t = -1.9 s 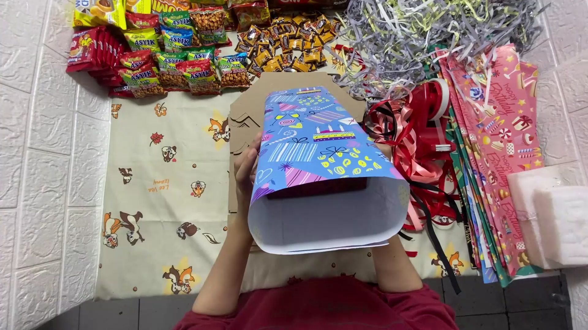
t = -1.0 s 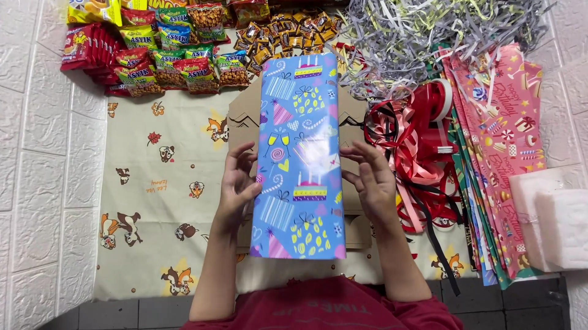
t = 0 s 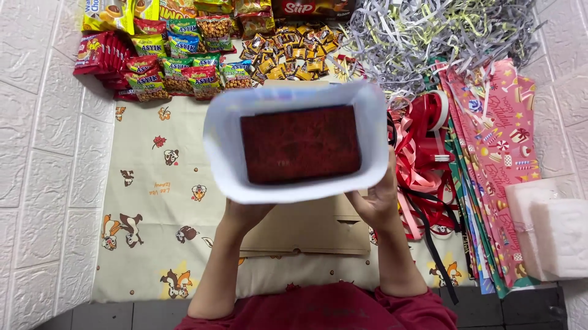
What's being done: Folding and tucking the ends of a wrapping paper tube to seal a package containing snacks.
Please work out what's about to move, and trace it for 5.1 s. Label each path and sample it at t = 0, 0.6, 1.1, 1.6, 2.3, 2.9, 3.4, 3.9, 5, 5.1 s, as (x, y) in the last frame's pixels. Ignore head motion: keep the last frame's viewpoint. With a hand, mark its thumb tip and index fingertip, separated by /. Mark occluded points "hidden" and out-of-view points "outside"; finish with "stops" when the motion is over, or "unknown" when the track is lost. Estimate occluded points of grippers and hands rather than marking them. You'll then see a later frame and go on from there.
box wrapped in blue birthday paper: (298, 144) (322, 176) (317, 175) (312, 168) (307, 164) (311, 155) stops
left hand: (282, 185)/(248, 153) (284, 188)/(260, 184) (274, 182)/(280, 178) (279, 179)/(290, 169) (276, 176)/(295, 167) (283, 173)/(299, 166) (296, 178)/(302, 169) (309, 179)/(311, 169) (297, 186)/(299, 169) (298, 185)/(301, 168)
right hand: (340, 181)/(359, 152) (339, 198)/(362, 170) (337, 205)/(360, 177) (337, 196)/(352, 173) (344, 190)/(331, 172) (334, 188)/(326, 168) (331, 187)/(325, 170) (347, 183)/(331, 171) (322, 141)/(344, 79) (321, 134)/(335, 92)

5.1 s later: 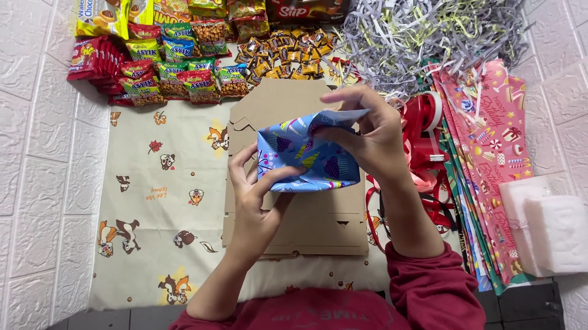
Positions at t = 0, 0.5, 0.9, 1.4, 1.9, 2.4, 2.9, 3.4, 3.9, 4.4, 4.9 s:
box wrapped in blue birthday paper: (309, 154) (309, 152) (308, 154) (311, 147) (312, 147) (310, 145) (310, 131) (310, 135) (311, 130) (311, 132) (309, 166)
left hand: (296, 186)/(298, 169) (296, 182)/(298, 165) (296, 182)/(299, 164) (299, 182)/(303, 163) (299, 181)/(303, 162) (298, 180)/(302, 161) (300, 168)/(301, 147) (299, 165)/(297, 145) (302, 165)/(303, 143) (294, 183)/(252, 125) (254, 199)/(261, 141)
right hand: (318, 136)/(331, 94) (374, 104)/(358, 97) (348, 141)/(326, 110) (332, 127)/(327, 96) (343, 119)/(332, 93) (327, 123)/(341, 64) (330, 97)/(346, 90) (371, 103)/(340, 99) (331, 173)/(337, 138) (343, 189)/(371, 109) (374, 211)/(352, 140)

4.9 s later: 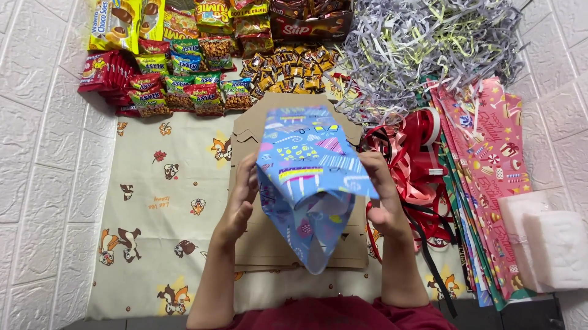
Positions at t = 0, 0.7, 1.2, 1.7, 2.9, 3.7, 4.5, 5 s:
box wrapped in blue birthday paper: (310, 179) (307, 162) (304, 160) (301, 172) (304, 171) (310, 180) (311, 168) (279, 154)
left hand: (255, 211)/(263, 154) (289, 199)/(272, 151) (274, 196)/(263, 158) (284, 187)/(264, 160) (289, 160)/(271, 122) (299, 138)/(286, 108) (329, 199)/(316, 161) (266, 191)/(281, 163)
right hand: (372, 224)/(352, 154) (331, 196)/(348, 151) (324, 194)/(340, 163) (343, 190)/(335, 172) (323, 159)/(346, 121) (335, 136)/(356, 108) (331, 119)/(338, 96) (354, 167)/(352, 149)

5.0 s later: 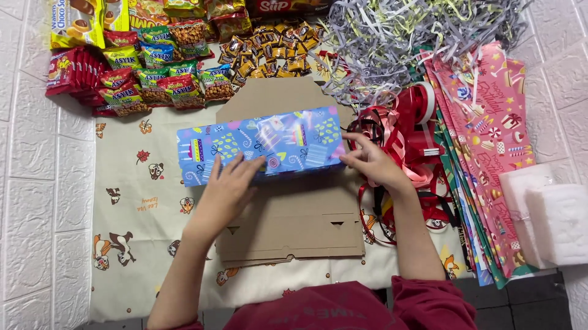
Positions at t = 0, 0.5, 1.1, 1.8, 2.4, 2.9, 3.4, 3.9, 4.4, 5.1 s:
box wrapped in blue birthday paper: (262, 147) (261, 150) (257, 150) (260, 161) (270, 165) (273, 163) (274, 161) (276, 160) (269, 160) (274, 148)
left hand: (252, 186)/(264, 157) (296, 191)/(298, 146) (285, 182)/(297, 148) (260, 197)/(268, 163) (272, 200)/(283, 165) (279, 198)/(288, 164) (303, 194)/(310, 167) (302, 184)/(300, 157) (285, 215)/(288, 188) (263, 158)/(245, 143)
right hand: (343, 154)/(340, 135) (358, 134)/(337, 132) (351, 138)/(340, 127) (323, 161)/(333, 109) (319, 161)/(315, 107) (318, 156)/(320, 103) (342, 150)/(340, 102) (345, 166)/(335, 151) (305, 169)/(290, 170) (296, 157)/(313, 129)

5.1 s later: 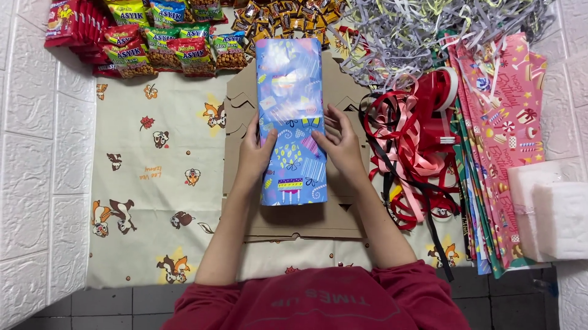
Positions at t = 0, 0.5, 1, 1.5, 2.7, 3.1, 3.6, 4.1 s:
box wrapped in blue birthday paper: (291, 122) (291, 121) (307, 117) (311, 121) (310, 113) (313, 117) stops
left hand: (282, 131)/(261, 115) (263, 162)/(260, 127) (284, 150)/(258, 91) (295, 142)/(266, 92) (306, 151)/(271, 97) (306, 150)/(274, 96) stops
right hand: (314, 134)/(333, 106) (327, 160)/(335, 120) (334, 138)/(351, 84) (328, 150)/(348, 91) (339, 148)/(350, 101) (342, 164)/(328, 145) (324, 148)/(317, 141) (337, 161)/(337, 162)

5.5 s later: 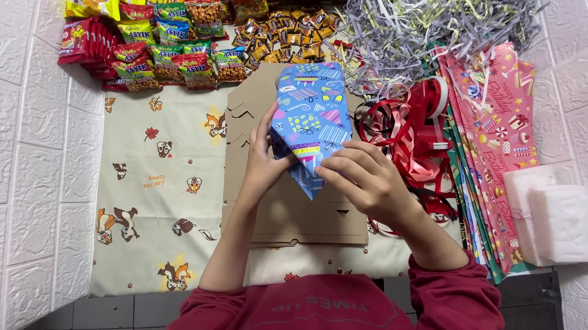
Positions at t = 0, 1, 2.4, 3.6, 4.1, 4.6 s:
left hand: (302, 155)/(275, 104) (295, 154)/(272, 99) (304, 154)/(280, 100) (291, 167)/(280, 139) (287, 176)/(280, 137) (300, 182)/(273, 169)
right hand: (323, 173)/(319, 170) (348, 195)/(333, 142) (324, 147)/(314, 143) (323, 192)/(314, 190) (305, 190)/(305, 163) (307, 200)/(315, 165)

